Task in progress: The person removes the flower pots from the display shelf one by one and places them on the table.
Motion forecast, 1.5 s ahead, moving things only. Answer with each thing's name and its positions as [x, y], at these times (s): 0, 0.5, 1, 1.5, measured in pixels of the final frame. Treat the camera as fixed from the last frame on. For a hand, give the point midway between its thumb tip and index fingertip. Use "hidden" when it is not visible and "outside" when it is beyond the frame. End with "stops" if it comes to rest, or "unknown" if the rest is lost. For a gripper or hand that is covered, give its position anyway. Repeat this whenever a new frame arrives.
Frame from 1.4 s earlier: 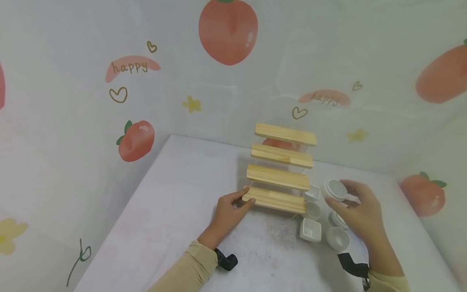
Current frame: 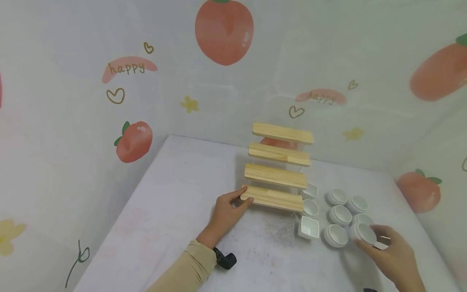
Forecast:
right hand: [364, 236] [360, 239] [359, 239] [355, 239]

